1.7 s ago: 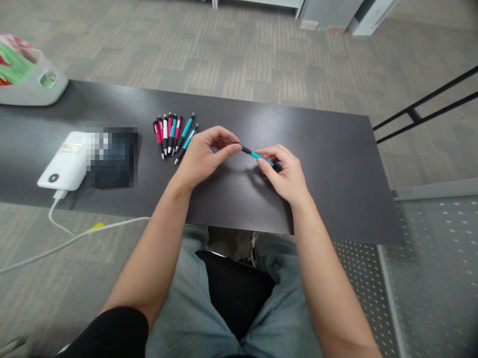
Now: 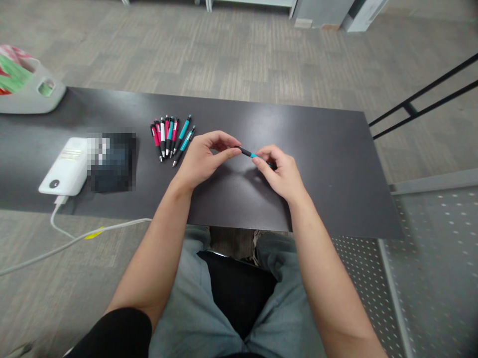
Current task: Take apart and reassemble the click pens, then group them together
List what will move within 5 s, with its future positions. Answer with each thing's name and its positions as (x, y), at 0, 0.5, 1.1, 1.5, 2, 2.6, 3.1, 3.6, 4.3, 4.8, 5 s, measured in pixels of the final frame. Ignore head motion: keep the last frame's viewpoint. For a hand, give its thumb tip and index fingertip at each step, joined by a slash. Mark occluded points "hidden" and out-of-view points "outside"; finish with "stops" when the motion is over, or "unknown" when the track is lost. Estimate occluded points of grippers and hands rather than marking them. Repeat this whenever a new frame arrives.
left hand: (244, 152)/(240, 147) (245, 153)/(239, 146) (249, 143)/(244, 144) (251, 146)/(248, 141) (253, 145)/(246, 143) (242, 151)/(237, 134) (232, 145)/(229, 141) (241, 148)/(236, 141) stops

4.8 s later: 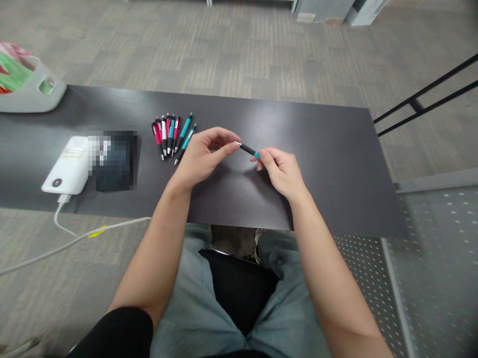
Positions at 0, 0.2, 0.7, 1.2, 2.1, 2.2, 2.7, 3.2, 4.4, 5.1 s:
teal click pen: (258, 155) (258, 156) (255, 155) (258, 154) (259, 155) (260, 155) (263, 156) (264, 149) (301, 138) (323, 136)
left hand: (245, 149)/(239, 142) (245, 149)/(239, 142) (244, 147)/(239, 142) (246, 143)/(236, 152) (242, 145)/(239, 152) (244, 146)/(240, 152) (247, 149)/(243, 153) (241, 147)/(240, 143) (244, 158)/(243, 156) (242, 158)/(242, 157)
right hand: (254, 157)/(254, 161) (251, 160)/(254, 158) (252, 157)/(251, 163) (251, 160)/(254, 155) (257, 154)/(255, 158) (257, 154)/(256, 159) (261, 154)/(257, 162) (265, 155)/(269, 149) (304, 127)/(310, 111) (325, 125)/(347, 103)

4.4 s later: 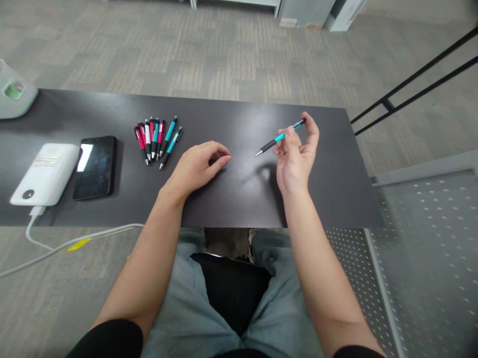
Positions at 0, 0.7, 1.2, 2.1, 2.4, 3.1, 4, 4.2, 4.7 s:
teal click pen: (280, 138) (295, 136) (346, 133) (336, 132) (335, 132) (336, 130) stops
teal click pen: (171, 147) (171, 147) (171, 147) (171, 147) (171, 147) (171, 147) (171, 147) (171, 147) (170, 133)
left hand: (230, 159)/(230, 158) (228, 159)/(229, 158) (233, 160)/(231, 159) (230, 159)/(232, 160) (230, 158)/(231, 159) (230, 157)/(231, 159) (202, 142)/(204, 142) (168, 134)/(171, 134) (178, 133)/(179, 125)
right hand: (284, 128)/(290, 112) (303, 125)/(322, 104) (345, 123)/(364, 104) (334, 123)/(342, 113) (336, 128)/(338, 120) (331, 130)/(337, 133) (336, 117)/(330, 127) (320, 128)/(309, 133) (265, 133)/(262, 136)

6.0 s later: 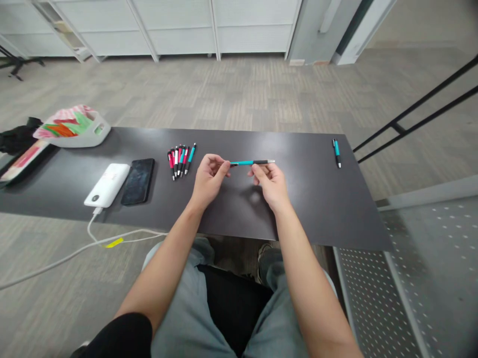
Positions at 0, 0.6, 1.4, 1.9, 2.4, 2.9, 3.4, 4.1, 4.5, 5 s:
teal click pen: (250, 163) (235, 173) (240, 170) (246, 171) (256, 171) (256, 173) (249, 171) (233, 170) (237, 170) (239, 173)
black pen grip section: (261, 162) (227, 166) (230, 163) (237, 167) (245, 167) (244, 169) (239, 166) (225, 163) (226, 166) (227, 168)
left hand: (232, 164)/(223, 164) (220, 158)/(233, 154) (224, 155)/(232, 157) (233, 158)/(232, 163) (219, 167)/(219, 162) (222, 175)/(220, 169) (233, 171)/(233, 161) (230, 158)/(233, 161) (233, 161)/(230, 162) (236, 165)/(228, 166)
right hand: (251, 167)/(251, 168) (237, 169)/(235, 180) (235, 174)/(237, 172) (242, 176)/(243, 173) (253, 174)/(253, 171) (252, 175)/(252, 173) (247, 173)/(246, 175) unknown

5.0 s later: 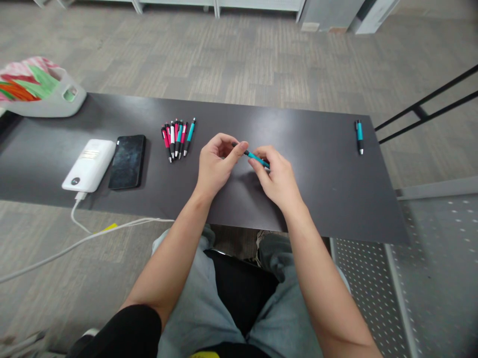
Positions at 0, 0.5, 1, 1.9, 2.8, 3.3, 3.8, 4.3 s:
teal click pen: (253, 156) (253, 159) (260, 159) (274, 158) (272, 160) (268, 161) (263, 163) (275, 159)
black pen grip section: (241, 149) (241, 152) (234, 147) (230, 166) (231, 153) stops
white ink refill: hidden hidden (248, 152) (261, 152) (259, 153) (256, 156) (252, 158) (261, 152)
left hand: (251, 146)/(239, 148) (249, 145)/(238, 150) (239, 137)/(229, 143) (240, 171)/(241, 165) (234, 159)/(239, 146) (236, 159)/(241, 147) (246, 157)/(245, 157) (235, 148)/(235, 147)
right hand: (251, 160)/(250, 160) (249, 163)/(248, 158) (251, 161)/(251, 155) (262, 156)/(261, 157) (262, 158)/(261, 159) (258, 160)/(256, 160) (252, 162)/(248, 162) (265, 156)/(262, 159)

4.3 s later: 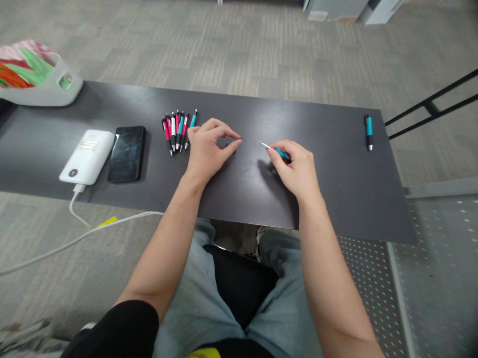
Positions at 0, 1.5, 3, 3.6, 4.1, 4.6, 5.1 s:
teal click pen: (280, 153) (275, 155) (282, 152) (277, 152) (279, 157) (276, 154) (296, 139)
white ink refill: (266, 145) (261, 148) (249, 149) (246, 145) stops
left hand: (239, 141)/(239, 140) (245, 151)/(242, 145) (243, 159)/(240, 164) (243, 153)/(239, 157) (234, 139)/(233, 144) (241, 146)/(242, 146) (244, 149)/(249, 147)
right hand: (270, 150)/(266, 153) (264, 153)/(261, 155) (269, 150)/(271, 146) (271, 153)/(267, 149) (275, 158)/(277, 156) (269, 155)/(269, 155) (286, 136)/(282, 128)

